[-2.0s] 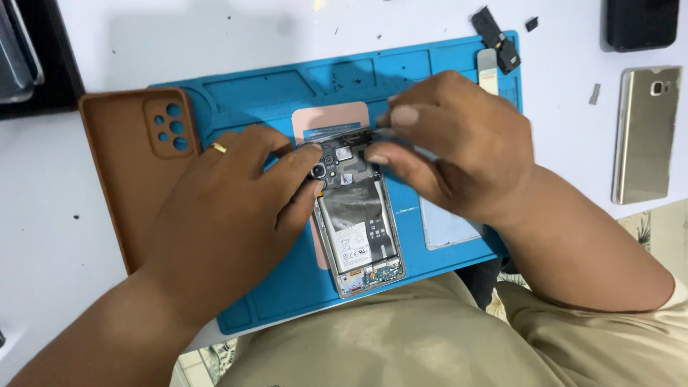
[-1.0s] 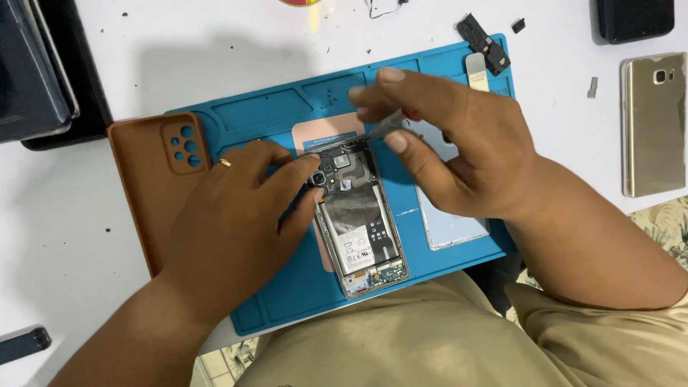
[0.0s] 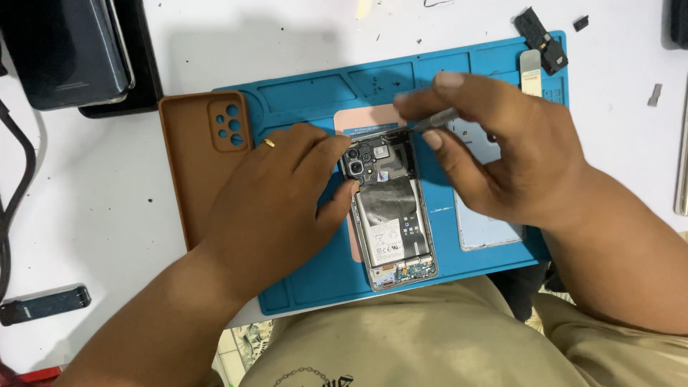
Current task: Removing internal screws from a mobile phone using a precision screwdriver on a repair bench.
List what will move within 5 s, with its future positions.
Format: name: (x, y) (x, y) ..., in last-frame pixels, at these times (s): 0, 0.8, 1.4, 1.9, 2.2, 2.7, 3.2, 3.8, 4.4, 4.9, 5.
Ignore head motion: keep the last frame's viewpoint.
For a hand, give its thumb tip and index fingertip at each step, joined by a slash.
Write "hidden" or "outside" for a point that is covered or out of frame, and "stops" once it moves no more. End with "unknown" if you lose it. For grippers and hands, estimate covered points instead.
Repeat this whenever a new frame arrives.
silver precision screwdriver with red cap: (439, 119) (453, 104) (484, 45) (487, 46) (488, 56) (421, 105) (402, 125) (405, 92) (403, 97) (394, 135) (389, 145)
left hand: (352, 185)/(344, 145) (351, 187)/(345, 143) (353, 198)/(345, 142) (353, 197)/(344, 144) (354, 196)/(344, 141) (353, 197)/(343, 140) (340, 195)/(341, 141) stops
right hand: (430, 141)/(437, 97) (427, 128)/(484, 46) (444, 76)/outside (443, 79)/outside (450, 81)/outside (392, 141)/(441, 53) (378, 164)/(412, 75) (376, 119)/(426, 52) (371, 121)/(425, 54) (371, 149)/(416, 95) (360, 161)/(387, 119)

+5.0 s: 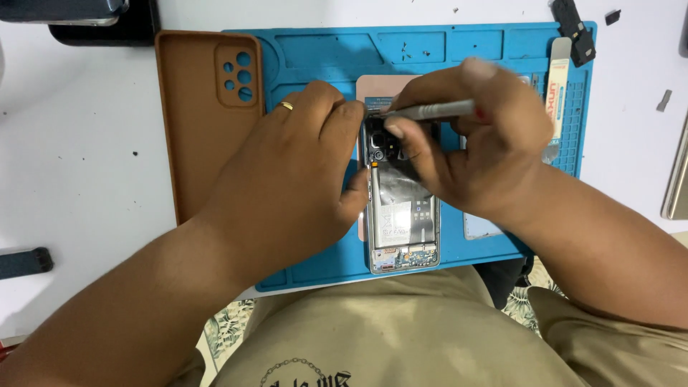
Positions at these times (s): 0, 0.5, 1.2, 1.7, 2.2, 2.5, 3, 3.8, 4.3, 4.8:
silver precision screwdriver with red cap: (435, 111) (413, 110) (393, 111) (420, 96) (410, 103) (417, 105) (402, 109) (413, 108) (401, 108) (430, 93)
left hand: (360, 172)/(358, 115) (358, 172)/(359, 118) (360, 170)/(361, 113) (359, 169)/(360, 120) (359, 169)/(360, 116) (360, 169)/(362, 112) (359, 170)/(358, 122) (359, 171)/(357, 123) (368, 189)/(361, 115) (368, 191)/(362, 119)
right hand: (394, 128)/(445, 77) (394, 124)/(412, 76) (408, 123)/(411, 98) (410, 115)/(423, 59) (400, 126)/(421, 75) (407, 124)/(428, 71) (414, 127)/(416, 92) (409, 123)/(415, 76) (397, 128)/(416, 89) (413, 112)/(434, 71)

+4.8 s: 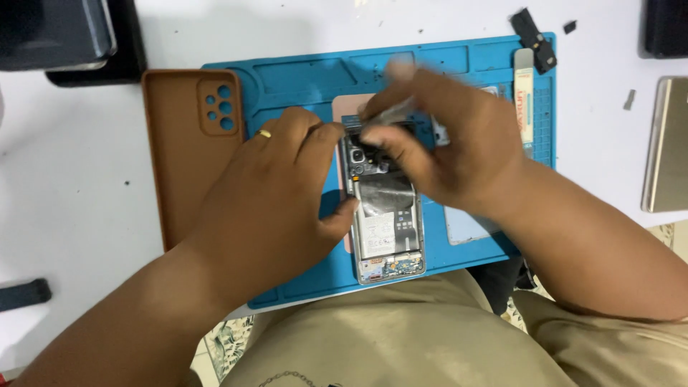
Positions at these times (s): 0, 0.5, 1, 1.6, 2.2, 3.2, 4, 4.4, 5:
silver precision screwdriver with red cap: (391, 112) (500, 32) (485, 37) (444, 73) (431, 79) (401, 123) (388, 131) (397, 124) (380, 131)
right hand: (378, 130)/(393, 91) (471, 42)/(530, 16) (451, 56)/(507, 13) (412, 96)/outside (402, 102)/(474, 6) (402, 137)/(404, 114) (387, 153)/(398, 116) (393, 143)/(394, 101) (387, 146)/(389, 118)

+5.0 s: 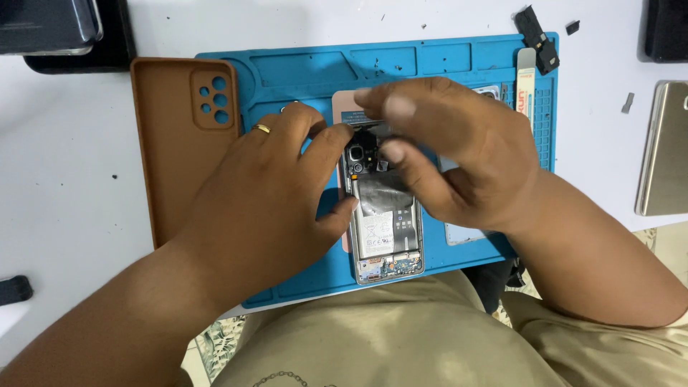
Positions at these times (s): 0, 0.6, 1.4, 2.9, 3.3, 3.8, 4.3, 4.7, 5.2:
silver precision screwdriver with red cap: (385, 128) hidden hidden (502, 44) (496, 43) (501, 48) (507, 67) (497, 92) (493, 98)
right hand: (391, 144)/(395, 115) (382, 142)/(373, 133) (390, 141)/(390, 117) (469, 64)/(526, 5) (462, 67)/outside (467, 70)/outside (476, 81)/outside (461, 112)/(533, 36) (457, 109)/(539, 54)

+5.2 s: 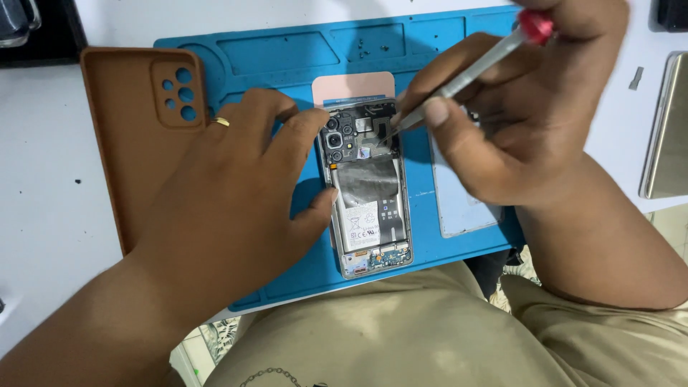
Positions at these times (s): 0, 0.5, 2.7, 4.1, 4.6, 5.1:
silver precision screwdriver with red cap: (471, 74) (513, 33) (500, 25) (515, 61) (571, 24) outside
opened smartphone with exposed battery: (365, 188) (366, 188) (339, 150) (348, 168) (350, 177) (343, 185)
left hand: (328, 194)/(319, 112) (329, 192)/(317, 114) (353, 153)/(311, 144) (384, 150)/(364, 99) (389, 112)/(375, 125) (325, 163)/(309, 154)
right hand: (434, 89)/(520, 17) (484, 38)/outside outside/(563, 3) (522, 39)/(628, 8) unknown

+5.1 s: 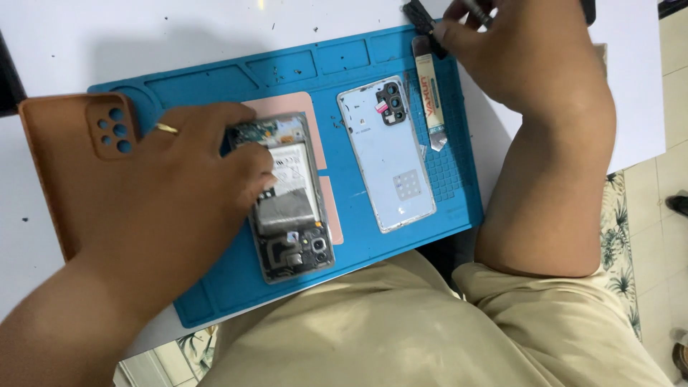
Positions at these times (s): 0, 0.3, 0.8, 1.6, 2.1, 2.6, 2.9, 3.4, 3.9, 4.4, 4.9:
silver precision screwdriver with red cap: (476, 11) (457, 17) (419, 50) (333, 124) (345, 103) (319, 117) (319, 122) (312, 123) (314, 129) (315, 165) (328, 175)
opened smartphone with exposed battery: (284, 197) (295, 206) stops
black plastic speaker module: (424, 24) (400, 20) (352, 54) (220, 150) (168, 147) (204, 151) (222, 148) (226, 148) (227, 146) (236, 144) (257, 140)
left hand: (257, 178)/(243, 172) (227, 140)/(224, 138) (292, 137)/(304, 155) (241, 165)/(242, 95) (221, 138)/(234, 120) (232, 144)/(240, 148) (239, 150)/(241, 146) (240, 150)/(240, 155) (238, 156)/(240, 156) (219, 173)/(235, 154) (275, 195)/(256, 133)
right hand: (445, 28)/(461, 26) (435, 45)/(458, 16) unknown

